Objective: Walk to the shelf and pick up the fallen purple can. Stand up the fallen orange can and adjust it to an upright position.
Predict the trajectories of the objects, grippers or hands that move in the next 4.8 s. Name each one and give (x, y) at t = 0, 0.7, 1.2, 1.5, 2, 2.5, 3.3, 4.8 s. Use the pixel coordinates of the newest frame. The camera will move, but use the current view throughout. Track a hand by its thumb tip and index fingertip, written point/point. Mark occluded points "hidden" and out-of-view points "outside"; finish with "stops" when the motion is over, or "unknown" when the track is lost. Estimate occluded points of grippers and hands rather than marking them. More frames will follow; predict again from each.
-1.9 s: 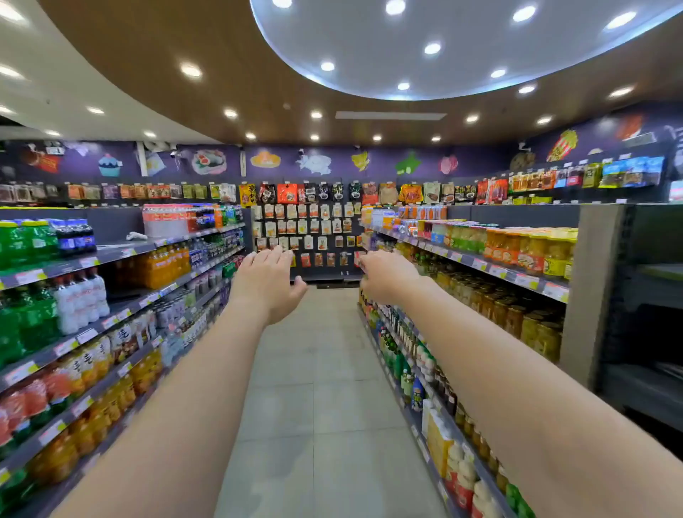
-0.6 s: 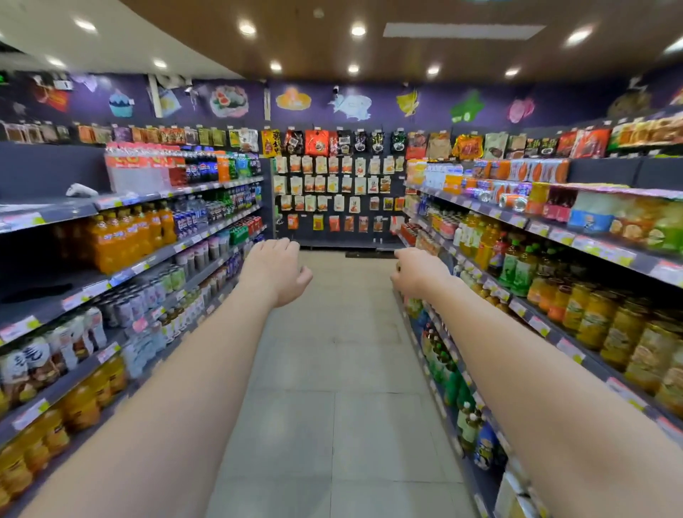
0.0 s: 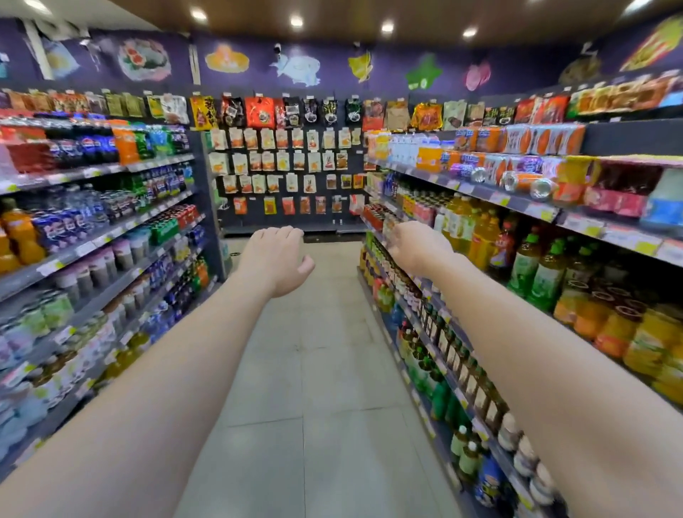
left hand: (307, 257)/(296, 241) (346, 203)/(341, 196) (373, 191)/(373, 187) (381, 190)/(383, 186) (399, 183)/(403, 179) (429, 177)/(435, 173) (456, 168)/(464, 162) (460, 164)/(465, 151)
right hand: (393, 248)/(397, 235) (403, 201)/(408, 203) (425, 190)/(431, 190) (432, 183)/(439, 181) (451, 170)/(459, 164) (464, 173)/(475, 166) (467, 180)/(479, 172) (467, 168)/(487, 163)

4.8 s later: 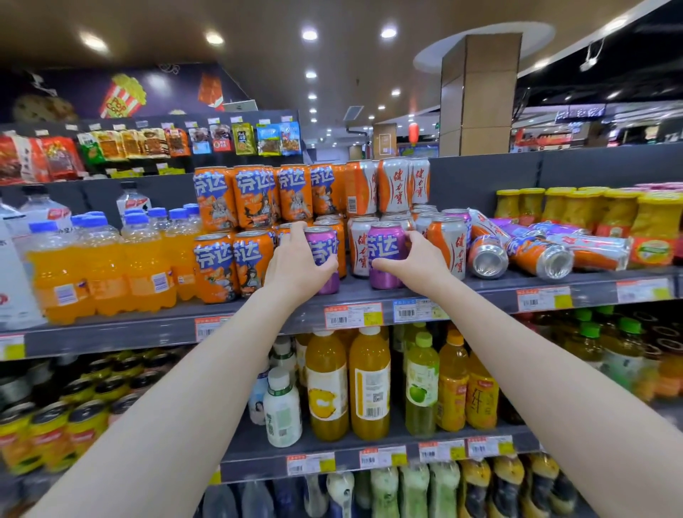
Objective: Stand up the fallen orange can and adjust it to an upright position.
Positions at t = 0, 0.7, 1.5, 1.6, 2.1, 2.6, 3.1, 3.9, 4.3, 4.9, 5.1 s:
orange Fanta can: (487, 256) (487, 256) (491, 250) (491, 250) (494, 246) (488, 245) (488, 239) (504, 234) (499, 237) (493, 248) (489, 248)
orange Fanta can: (541, 257) (538, 259) (535, 261) (538, 261) (538, 263) (542, 256) (539, 243) (542, 243) (534, 245) (510, 245) (511, 245)
left hand: (335, 254)/(304, 222) (413, 249)/(398, 223) (512, 254)/(497, 235) (511, 249)/(493, 233) (506, 252)/(479, 232) (504, 258)/(476, 232) (515, 248)/(487, 232) (516, 239)/(488, 207) (514, 241)/(477, 205) (510, 248)/(469, 212) (503, 247)/(463, 210)
right hand: (373, 259)/(396, 235) (490, 256)/(496, 254) (539, 237)/(553, 238) (533, 239)/(553, 247) (519, 246)/(545, 241) (530, 246)/(559, 247) (540, 250)/(548, 241) (543, 253)/(550, 228) (530, 252)/(548, 229) (507, 251)/(514, 231) (509, 251)/(516, 230)

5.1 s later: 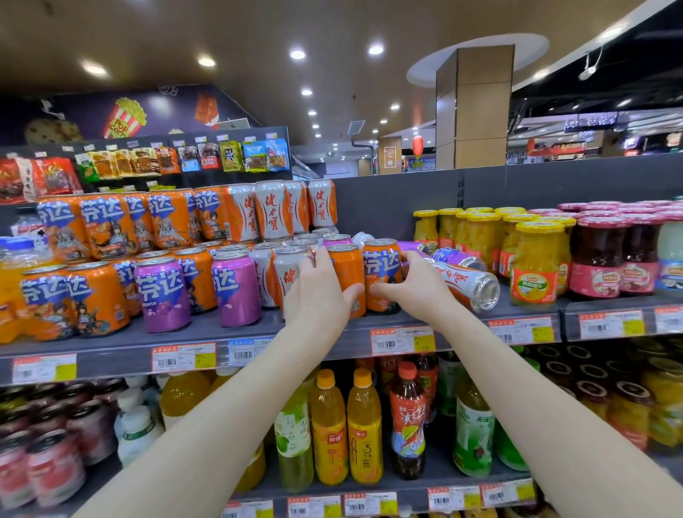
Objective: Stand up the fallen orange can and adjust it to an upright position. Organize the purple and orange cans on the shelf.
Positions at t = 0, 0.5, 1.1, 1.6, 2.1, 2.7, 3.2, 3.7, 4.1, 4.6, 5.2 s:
silver and orange Jianlibao can: (467, 286) (467, 286) (442, 278) (416, 272) stops
silver and orange Jianlibao can: (363, 239) (363, 239) (363, 239) (363, 239) (363, 239) (363, 239) (370, 237) (374, 244) (372, 239) (374, 245) (375, 252)
purple Fanta can: (411, 249) (411, 249) (411, 249) (411, 249) (411, 249) (411, 249) (387, 245) (388, 248) (390, 234) (403, 237) (403, 233)
left hand: (359, 280)/(318, 238) (363, 278)/(347, 242) (389, 267)/(380, 244) (388, 261)/(381, 244) (387, 227)/(379, 215) (371, 223)/(366, 211) (376, 237)/(376, 220) (379, 246)/(372, 237) (380, 231)/(378, 219) (372, 225)/(378, 226) (369, 226)/(362, 231)
right hand: (369, 284)/(386, 259) (420, 254)/(423, 234) (421, 289)/(439, 264) (401, 272)/(419, 247) (437, 239)/(432, 226) (402, 239)/(413, 234) (384, 252)/(386, 236) (387, 264)/(391, 243) (379, 248)/(392, 225) (392, 243)/(412, 225) (384, 203)/(384, 196)

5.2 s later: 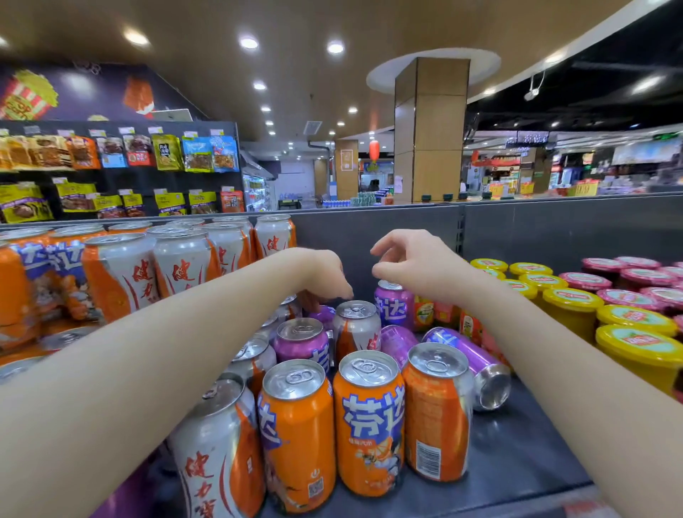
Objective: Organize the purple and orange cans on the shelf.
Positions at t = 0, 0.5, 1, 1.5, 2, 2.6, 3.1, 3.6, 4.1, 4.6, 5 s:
silver and orange Jianlibao can: (356, 329) (359, 328) (372, 332) (377, 332) (378, 332) (381, 335) (368, 334) (362, 335) (357, 340) stops
purple Fanta can: (322, 316) (322, 320) (340, 322) (341, 320) (339, 311) (336, 316) stops
purple Fanta can: (398, 343) (398, 343) (398, 343) (398, 343) (398, 343) (398, 343) (402, 340) (407, 334) (434, 344) (464, 365) (503, 391)
purple Fanta can: (470, 366) (470, 366) (470, 366) (470, 366) (470, 366) (470, 366) (470, 366) (470, 366) (470, 366) (470, 366) (479, 381)
left hand: (348, 291)/(337, 295) (329, 313)/(319, 310) (365, 314)/(331, 320) (360, 327)/(341, 309) (348, 334)/(338, 289) (396, 302)/(397, 284) (381, 340)/(380, 306) (378, 341)/(373, 306) (432, 337)/(429, 302) (534, 389)/(465, 341) (472, 394)/(458, 335)
right hand: (373, 267)/(371, 252) (354, 348)/(366, 323) (374, 354)/(374, 323) (375, 351)/(373, 318) (389, 349)/(377, 311) (414, 332)/(425, 326) (401, 341)/(418, 343) (404, 340)/(419, 333) (414, 351)/(418, 311) (446, 347)/(471, 351) (448, 382)/(478, 366)

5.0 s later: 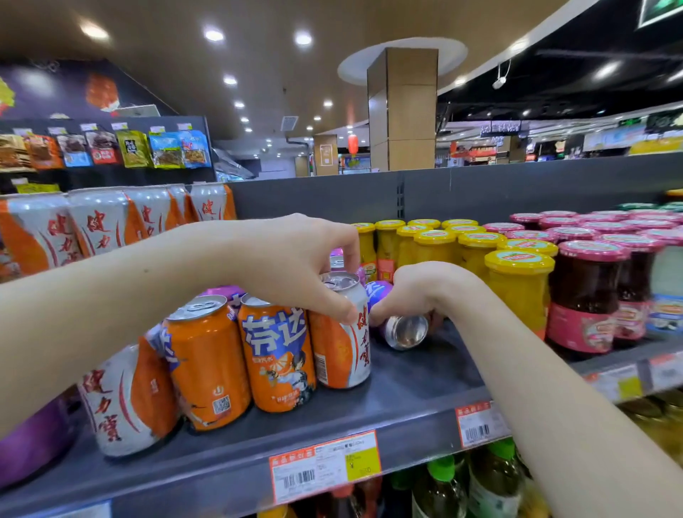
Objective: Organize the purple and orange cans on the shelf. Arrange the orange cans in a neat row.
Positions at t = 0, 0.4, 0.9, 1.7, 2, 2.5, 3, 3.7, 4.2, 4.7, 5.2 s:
orange Fanta can: (277, 352) (277, 352) (277, 352) (277, 352) (283, 349) (281, 356) (286, 353) (281, 354) (272, 356) outside outside
silver and orange Jianlibao can: (339, 331) (333, 322) (331, 323) (88, 423) stops
purple Fanta can: (396, 316) (393, 310) (391, 313) (368, 327) stops
left hand: (365, 310)/(362, 266) (354, 298)/(346, 262) (349, 303)/(351, 264) (205, 331)/(221, 278) (146, 361)/(163, 299) (43, 374)/(63, 309) outside outside outside outside outside
right hand: (368, 320)/(399, 306) (369, 317)/(404, 296) (371, 331)/(401, 281) (365, 314)/(402, 250) (235, 359)/(257, 275) (234, 371)/(244, 285) (238, 374)/(264, 288) (243, 357)/(287, 282) (215, 393)/(287, 305) outside outside

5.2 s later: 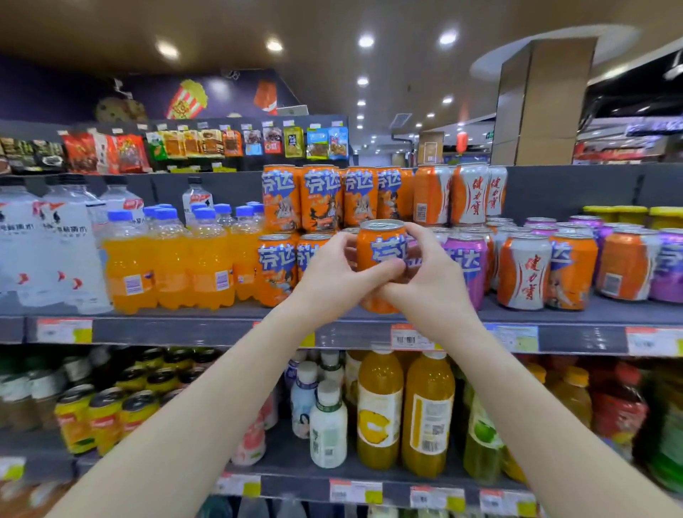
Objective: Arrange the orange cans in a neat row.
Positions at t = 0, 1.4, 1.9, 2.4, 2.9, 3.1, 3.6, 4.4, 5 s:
purple Fanta can: hidden (404, 271) (406, 272) (409, 272) (431, 273) (431, 273) (436, 276) (445, 263) (445, 263)
orange Fanta can: (570, 270) (597, 252) (523, 257) (477, 280) (473, 276) (473, 275) (476, 274) (400, 265) (398, 272)
orange Fanta can: (382, 265) (362, 272) (364, 280) (364, 280) (364, 280) (364, 280) (364, 280) (354, 273) (354, 280)
left hand: (401, 263)/(375, 243) (377, 264)/(332, 245) (421, 260)/(405, 221) (434, 260)/(421, 231) (446, 255)/(442, 228) (449, 256)/(445, 229) (452, 255)/(452, 231) (365, 252)/(363, 234) (395, 247)/(385, 215)
right hand: (376, 286)/(399, 223) (560, 271)/(614, 243) (495, 283)/(525, 239) (454, 306)/(483, 259) (450, 299)/(481, 254) (451, 295)/(483, 254) (454, 297)/(484, 255) (375, 285)/(413, 260) (397, 289)/(420, 271)

